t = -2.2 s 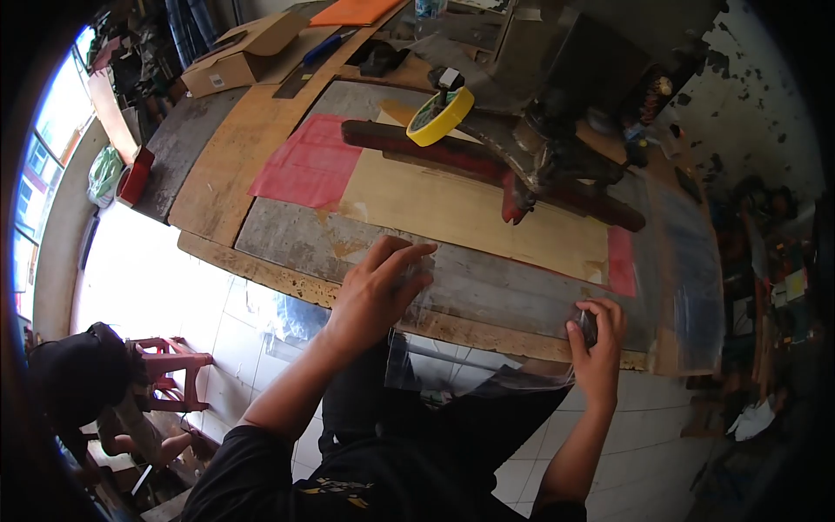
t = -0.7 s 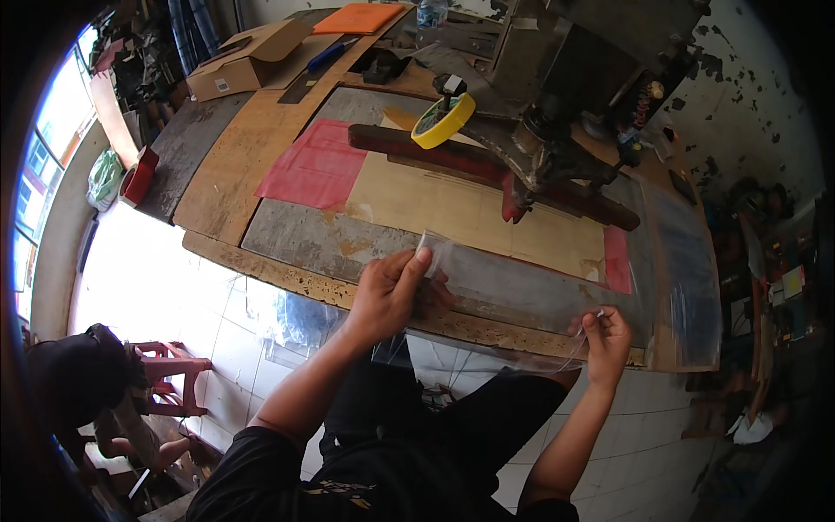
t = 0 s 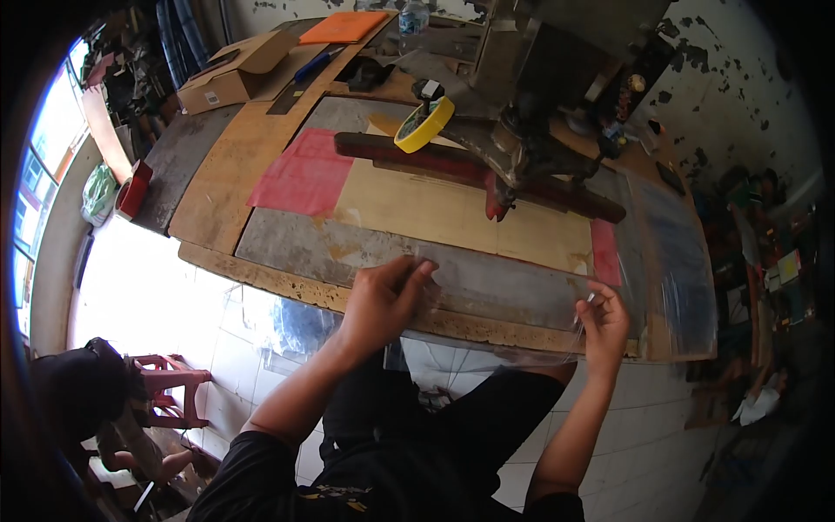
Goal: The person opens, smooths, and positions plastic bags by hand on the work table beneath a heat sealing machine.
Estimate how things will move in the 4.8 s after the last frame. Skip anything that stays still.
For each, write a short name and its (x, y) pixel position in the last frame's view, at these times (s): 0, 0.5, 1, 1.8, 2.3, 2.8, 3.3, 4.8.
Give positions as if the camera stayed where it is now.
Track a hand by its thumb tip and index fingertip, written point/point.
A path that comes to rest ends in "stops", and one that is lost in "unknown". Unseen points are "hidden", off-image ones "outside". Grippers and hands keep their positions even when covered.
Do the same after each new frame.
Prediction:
clear plastic bag: (496, 320) (489, 327) (487, 322) (488, 328) (490, 327) (486, 325) (475, 323) (249, 348)
left hand: (426, 267)/(426, 270) (434, 297)/(452, 269) (472, 337)/(475, 285) (453, 330)/(456, 280) (465, 338)/(464, 284) (486, 328)/(472, 272) (441, 313)/(432, 277) (204, 328)/(206, 329)
right hand: (579, 300)/(585, 288) (565, 312)/(565, 296) (480, 332)/(492, 288) (558, 327)/(559, 297) (543, 330)/(556, 296) (542, 330)/(553, 295) (542, 340)/(555, 306) (541, 377)/(569, 349)

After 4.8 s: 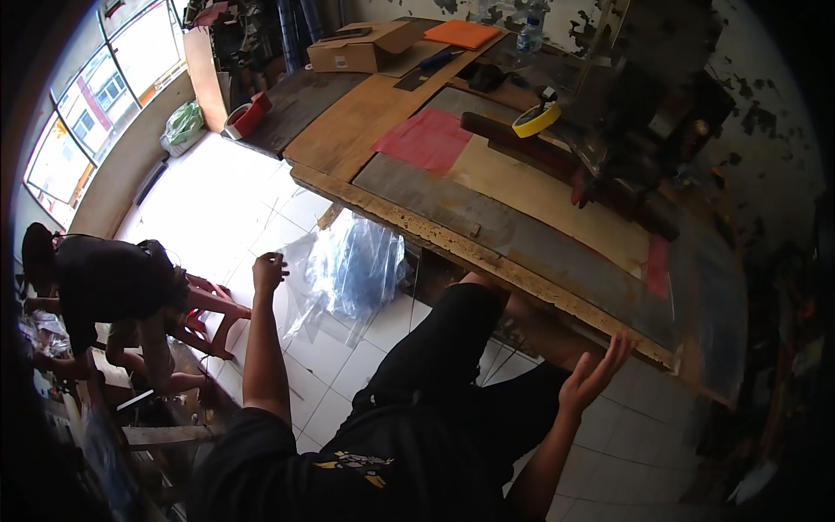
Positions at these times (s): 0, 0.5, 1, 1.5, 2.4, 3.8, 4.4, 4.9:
clear plastic bag: (317, 284) (334, 295) (348, 287) hidden hidden hidden hidden hidden
left hand: (280, 253)/(281, 256) (296, 263)/(298, 273) (316, 232)/(317, 235) (368, 323)/(362, 327) (526, 284)/(624, 332) (442, 303)/(539, 392) (427, 305)/(528, 392) (464, 261)/(451, 249)
right hand: (589, 352)/(617, 333) (588, 345)/(618, 332) (588, 343)/(618, 335) (587, 338)/(618, 332) (586, 338)/(616, 335) (586, 339)/(617, 335) (585, 337)/(614, 336) (633, 354)/(652, 342)

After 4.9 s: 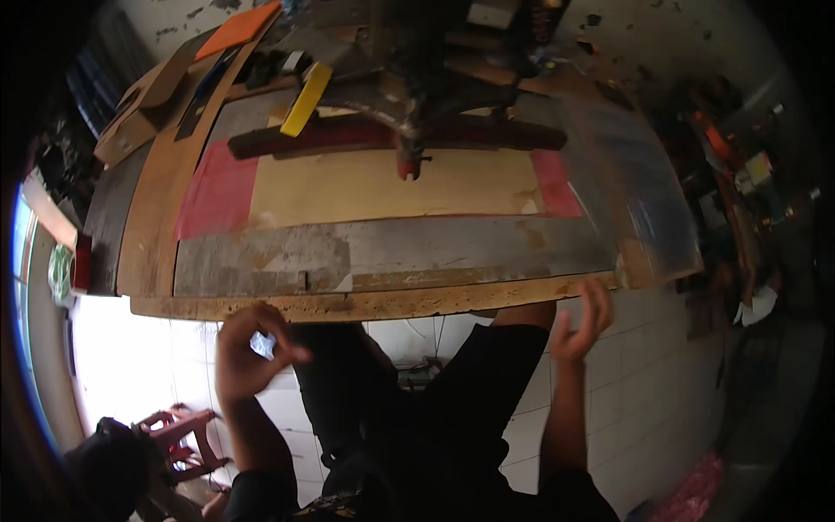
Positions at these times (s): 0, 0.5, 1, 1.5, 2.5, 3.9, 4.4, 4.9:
clear plastic bag: hidden hidden hidden hidden (644, 190) (643, 190) (671, 200) (586, 308)
left hand: (300, 348)/(278, 345) (238, 255)/(241, 258) (236, 255)/(239, 258) (238, 256)/(240, 259) (240, 258)/(242, 262) (240, 257)/(241, 264) (240, 260)/(241, 265) (317, 329)/(310, 298)
right hand: (566, 305)/(583, 281) (657, 215)/(669, 208) (659, 219)/(666, 217) (661, 222)/(667, 218) (655, 230)/(665, 219) (659, 234)/(664, 235) (717, 192)/(718, 190) (651, 273)/(643, 256)

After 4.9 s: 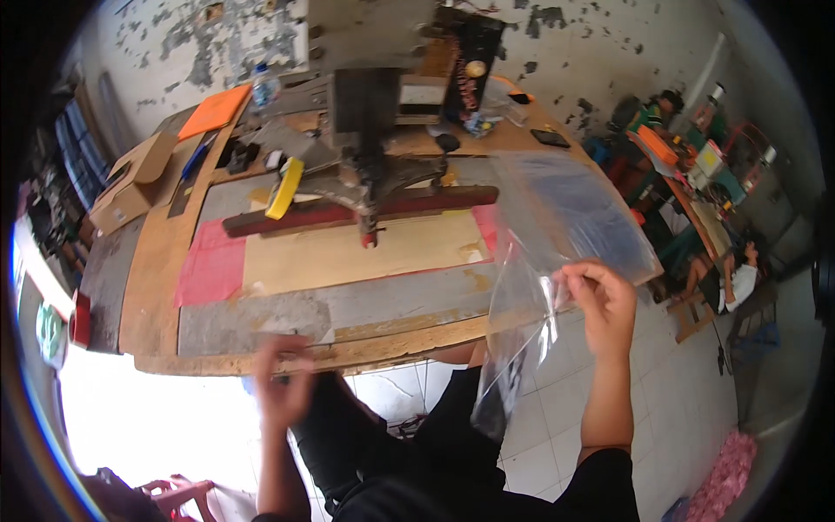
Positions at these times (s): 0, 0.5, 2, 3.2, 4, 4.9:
clear plastic bag: (519, 320) (458, 352) (427, 386) (428, 379) (500, 422) (458, 394)
left hand: (309, 368)/(301, 345) (390, 387)/(393, 364) (317, 397)/(318, 388) (322, 386)/(311, 382) (412, 451)/(429, 466) (313, 406)/(301, 405)
right hand: (568, 279)/(560, 268) (516, 322)/(542, 294) (553, 328)/(546, 323) (574, 306)/(572, 302) (628, 331)/(628, 318) (620, 342)/(618, 330)

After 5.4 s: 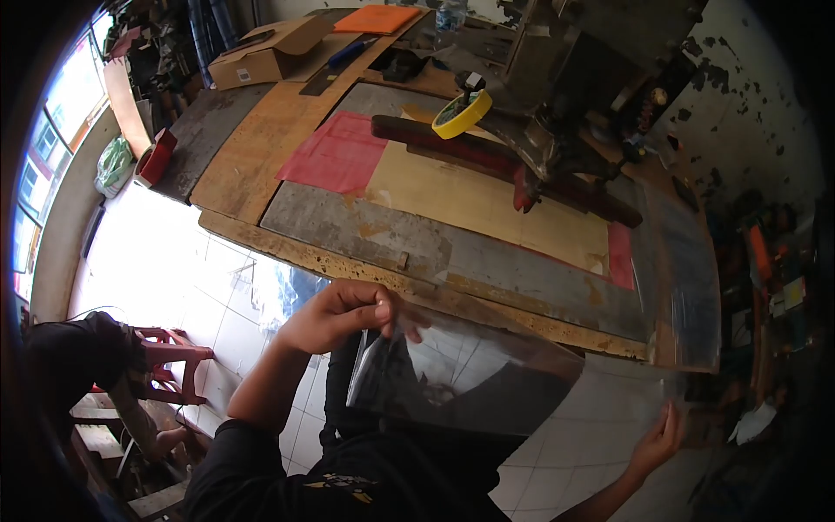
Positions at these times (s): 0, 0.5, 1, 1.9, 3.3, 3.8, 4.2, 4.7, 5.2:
clear plastic bag: (515, 385) (516, 391) (527, 404) (517, 398) (494, 409) (453, 408) (465, 405) (463, 373) (465, 363)
left hand: (390, 321)/(386, 342) (418, 336)/(412, 332) (421, 344)/(416, 345) (427, 342)/(442, 339) (440, 390)/(453, 402) (456, 364)/(465, 392) (461, 383)/(470, 392) (488, 394)/(496, 391) (486, 388)/(502, 379)
right hand: (668, 409)/(672, 398) (678, 424)/(682, 413) (668, 420)/(671, 410) (666, 422)/(666, 418) (605, 440)/(600, 441) (488, 433)/(522, 400) (540, 420)/(541, 396) (486, 399)/(504, 372) (493, 390)/(509, 363)

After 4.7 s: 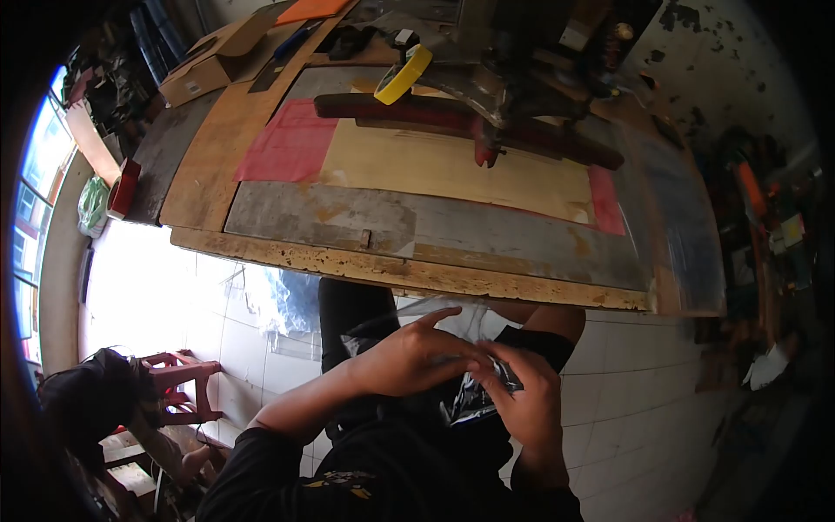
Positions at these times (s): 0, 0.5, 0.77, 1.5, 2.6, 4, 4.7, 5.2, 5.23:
clear plastic bag: (444, 350) (445, 338) (445, 339) (482, 360) (500, 357) (476, 283) (453, 299) stops
left hand: (473, 370)/(482, 365) (472, 363)/(488, 351) (458, 365)/(475, 348) (430, 350)/(424, 339) (434, 331)/(439, 322) (408, 234)/(405, 176) (393, 212)/(400, 201) (392, 219)/(393, 203) (393, 222)/(394, 203)
right hand: (473, 374)/(489, 343) (480, 364)/(492, 333) (479, 357)/(484, 334) (543, 359)/(554, 352) (576, 325)/(581, 317) (577, 222)/(576, 227) (504, 253)/(515, 231) (508, 258)/(510, 258) (509, 255)/(510, 254)

